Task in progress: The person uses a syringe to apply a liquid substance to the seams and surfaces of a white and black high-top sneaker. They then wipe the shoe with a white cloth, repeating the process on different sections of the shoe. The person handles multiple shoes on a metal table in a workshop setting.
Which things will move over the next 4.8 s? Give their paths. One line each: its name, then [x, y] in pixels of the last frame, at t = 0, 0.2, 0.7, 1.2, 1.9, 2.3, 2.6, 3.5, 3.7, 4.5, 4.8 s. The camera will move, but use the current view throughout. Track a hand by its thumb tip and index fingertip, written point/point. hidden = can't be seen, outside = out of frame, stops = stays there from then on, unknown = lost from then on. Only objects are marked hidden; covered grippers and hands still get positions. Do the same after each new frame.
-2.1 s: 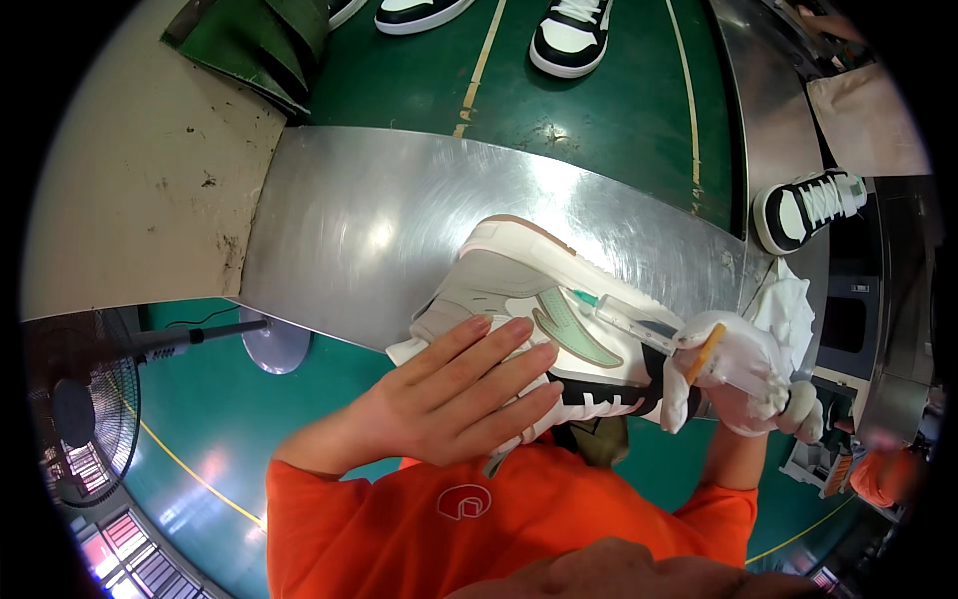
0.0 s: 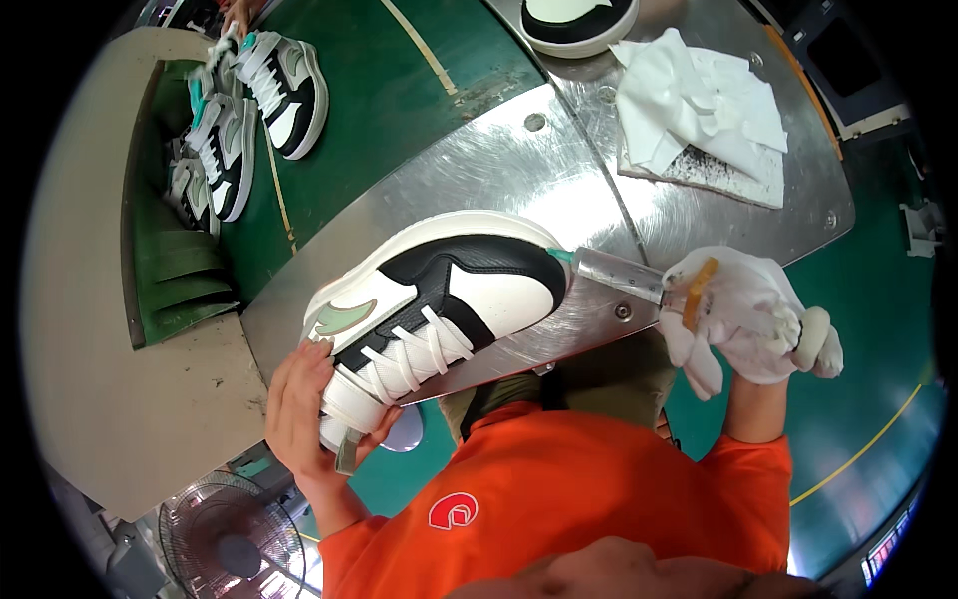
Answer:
white and black high-top sneaker: [427, 314] [427, 309] [411, 290] [432, 295] [427, 313] [409, 325] [328, 369] [403, 304] stops
clear syringe with green tip: [651, 285] [649, 287] [626, 268] [612, 261] [589, 299] [558, 366] [388, 419] [425, 267] [422, 265] [384, 294] [418, 303]
left hand: [392, 399]/[323, 357] [385, 388]/[315, 336] [364, 373]/[304, 298] [402, 413]/[335, 337] [479, 215]/[454, 189] [531, 233]/[490, 185] [188, 291]/[211, 184] [247, 252]/[291, 223] [246, 252]/[286, 225] [249, 248]/[283, 221] [248, 251]/[287, 228]
right hand: [781, 334]/[676, 276] [736, 323]/[656, 284] [707, 335]/[629, 269] [755, 444]/[625, 258] [603, 445]/[587, 314] [569, 491]/[562, 376] [460, 537]/[422, 426] [451, 284]/[454, 246] [489, 265]/[454, 248] [520, 402]/[418, 265] [646, 420]/[454, 257]

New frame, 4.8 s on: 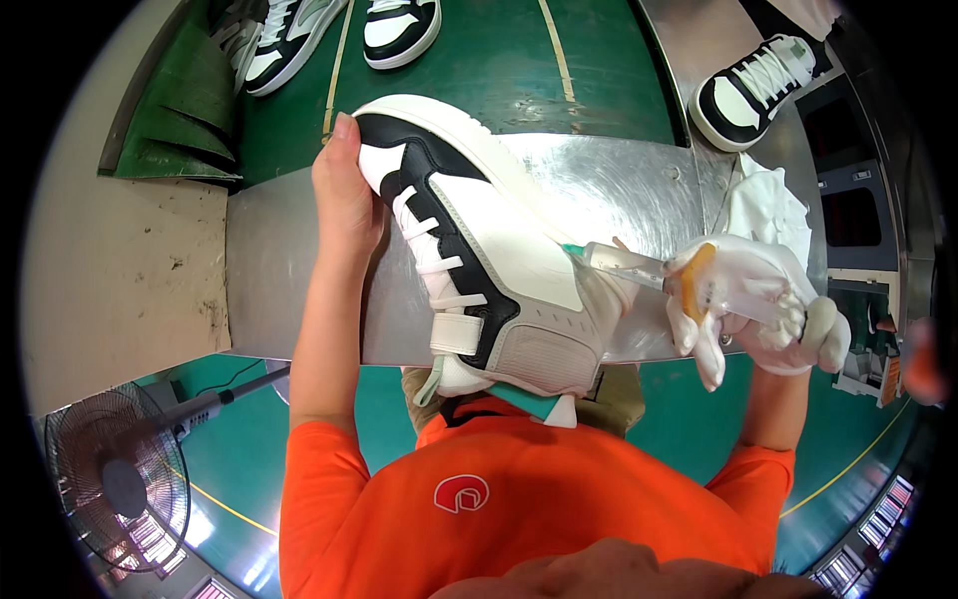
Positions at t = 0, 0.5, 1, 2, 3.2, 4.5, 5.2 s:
white and black high-top sneaker: [482, 258] [476, 255] [444, 243] [446, 284] [544, 299] [560, 323] [562, 332]
clear syringe with green tip: [656, 271] [681, 292] [691, 294] [638, 334] [709, 332] [796, 328] [788, 359]
left hand: [338, 113]/[387, 117] [339, 112]/[376, 115] [345, 109]/[370, 139] [409, 420]/[423, 413] [552, 404]/[550, 418] [463, 355]/[493, 329] [475, 386]/[486, 389]
right hand: [837, 361]/[720, 257] [793, 342]/[706, 272] [743, 332]/[690, 293] [673, 431]/[606, 326] [681, 376]/[723, 309] [721, 347]/[773, 305] [712, 366]/[749, 343]

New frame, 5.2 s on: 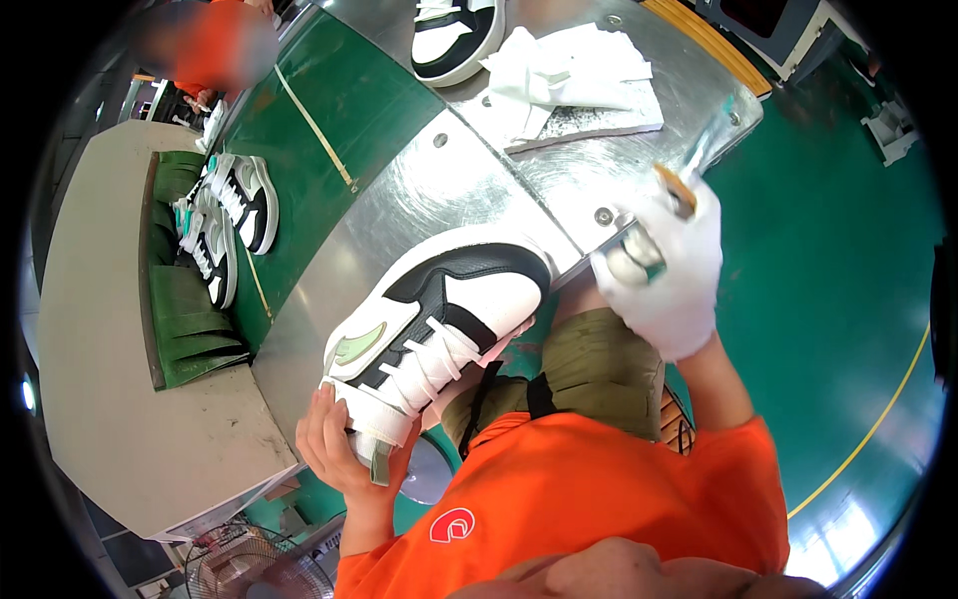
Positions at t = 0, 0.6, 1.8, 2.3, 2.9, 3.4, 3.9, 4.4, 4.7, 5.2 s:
white and black high-top sneaker: [427, 329] [424, 325] [421, 285] [423, 275] [424, 267] [429, 264] [388, 221] [298, 137] stops
white and black high-top sneaker: [457, 33] [457, 33] [457, 33] [457, 33] [457, 33] [457, 33] [457, 33] [457, 33] [457, 10] [470, 25]
clear syringe with green tip: [692, 169] [545, 86] [590, 189] [573, 182] [581, 185] [587, 174] [600, 162] [591, 132] [576, 129] [550, 123]
left hand: [405, 404]/[337, 398] [400, 398]/[328, 370] [372, 355]/[313, 291] [376, 343]/[316, 284] [387, 334]/[324, 274] [387, 325]/[336, 275] [349, 262]/[300, 225] [295, 128]/[253, 105] [433, 55]/[437, 103] [496, 24]/[450, 8]
right hand: [608, 254]/[615, 199] [504, 190]/[498, 149] [566, 280]/[547, 215] [554, 270]/[540, 199] [544, 269]/[543, 196] [548, 269]/[550, 179] [543, 268]/[554, 166] [538, 230]/[552, 149] [530, 229]/[538, 156] [521, 206]/[544, 133]

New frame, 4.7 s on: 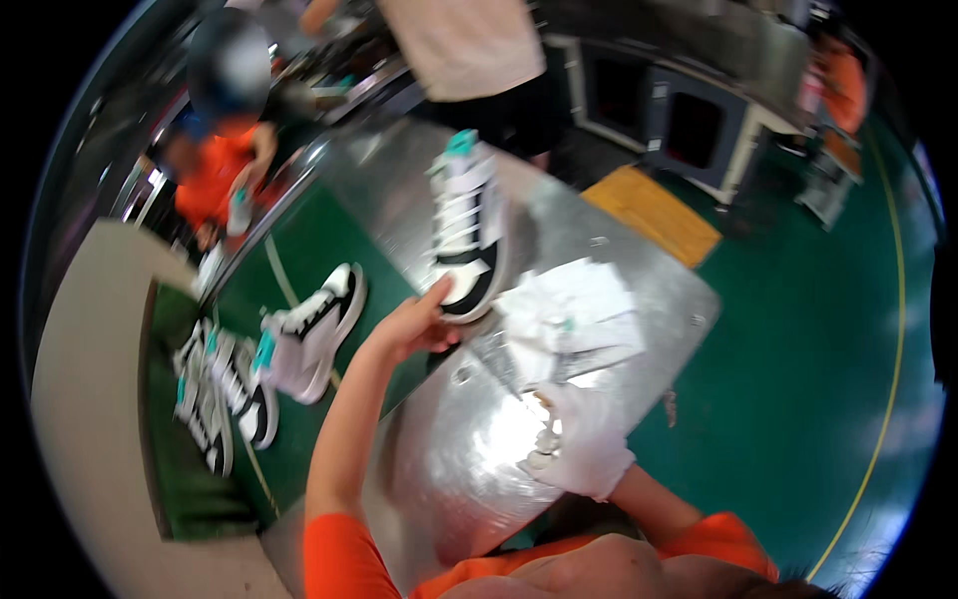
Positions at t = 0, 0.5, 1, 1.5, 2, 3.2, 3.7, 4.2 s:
white and black high-top sneaker: [311, 332] [311, 332] [311, 332] [306, 340] [310, 326] [291, 383] stops
white and black high-top sneaker: [467, 232] [477, 248] [379, 488] [391, 533] [391, 533] [391, 533] [381, 533] [409, 542]
clear syringe with green tip: [573, 366] [552, 363] [567, 372] [572, 375] [554, 368] [598, 436] [567, 397] [500, 458]
left hand: [444, 277]/[445, 321] [498, 242]/[455, 217] [422, 517]/[346, 483] [270, 371]/[249, 352] [298, 366]/[273, 336] [270, 404]/[246, 353] [343, 555]/[330, 537] [398, 588]/[392, 585]
right hand: [536, 451]/[543, 394] [527, 432]/[547, 372] [536, 438]/[553, 375] [540, 437]/[557, 365] [521, 432]/[550, 336] [588, 497]/[577, 403] [571, 462]/[557, 380] [546, 496]/[526, 436]

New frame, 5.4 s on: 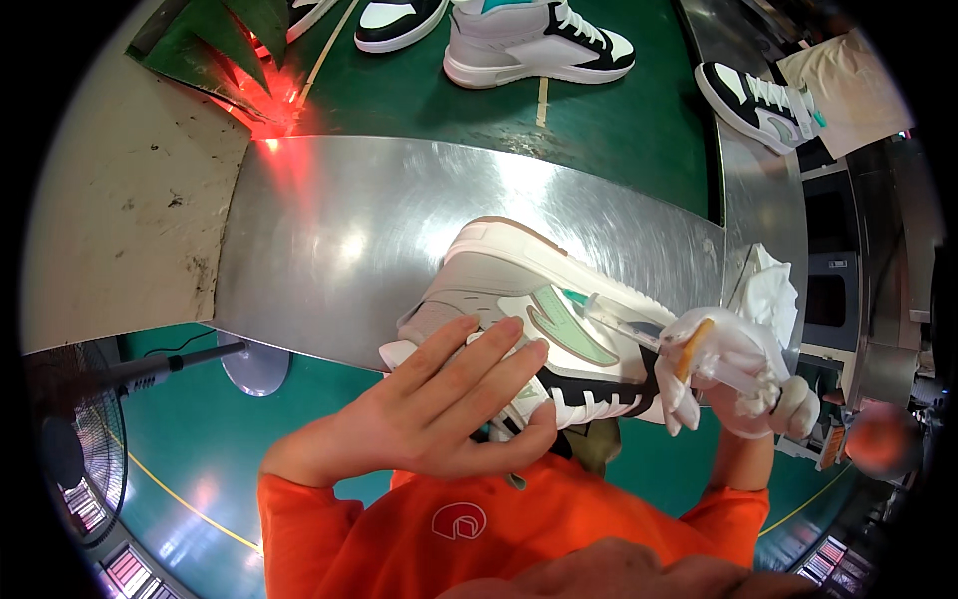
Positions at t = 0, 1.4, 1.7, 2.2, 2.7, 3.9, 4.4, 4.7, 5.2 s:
white and black high-top sneaker: [539, 329] [550, 341] [550, 338] [558, 337] [569, 322] [599, 299] [619, 320] [678, 335] [594, 321]
clear syringe with green tip: [653, 334] [711, 358] [721, 369] [743, 386] [736, 385] [716, 359] [705, 368] [687, 369] [663, 399]
left hand: [511, 405]/[531, 410] [504, 400]/[520, 405] [494, 391]/[508, 396] [496, 385]/[522, 383] [522, 376]/[527, 359] [569, 392]/[595, 279] [604, 450]/[605, 322] [740, 306]/[682, 237] [708, 295]/[668, 243]
right hand: [785, 448]/[665, 333] [845, 439]/[720, 345] [823, 439]/[730, 361] [803, 459]/[736, 384] [785, 454]/[723, 381] [726, 393]/[706, 361] [712, 425]/[690, 374] [681, 433]/[672, 370] [633, 507]/[649, 412]

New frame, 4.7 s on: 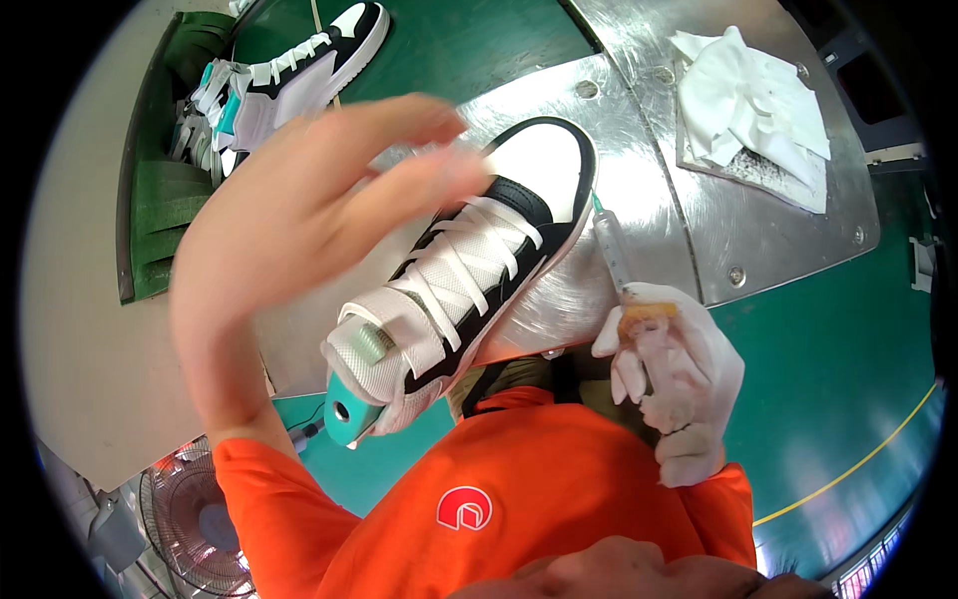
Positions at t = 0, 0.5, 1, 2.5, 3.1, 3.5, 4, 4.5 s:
white and black high-top sneaker: [467, 277] [439, 293] [343, 306] [368, 294] [370, 300] [380, 293] [387, 295] [388, 296]
clear syringe with green tip: [624, 282] [569, 350] [374, 261] [401, 280] [326, 310] [336, 310] [393, 316] [417, 321]
left hand: [490, 182]/[448, 141] [571, 164]/[518, 135] [201, 238]/[229, 191] [249, 231]/[284, 206] [247, 232]/[276, 206] [246, 237]/[277, 211] stops
right hand: [625, 390]/[620, 287] [574, 503]/[558, 373] [411, 316]/[399, 254] [482, 369]/[416, 262] [342, 396]/[351, 296] [350, 419]/[359, 297] [502, 510]/[410, 303] [559, 534]/[436, 306]

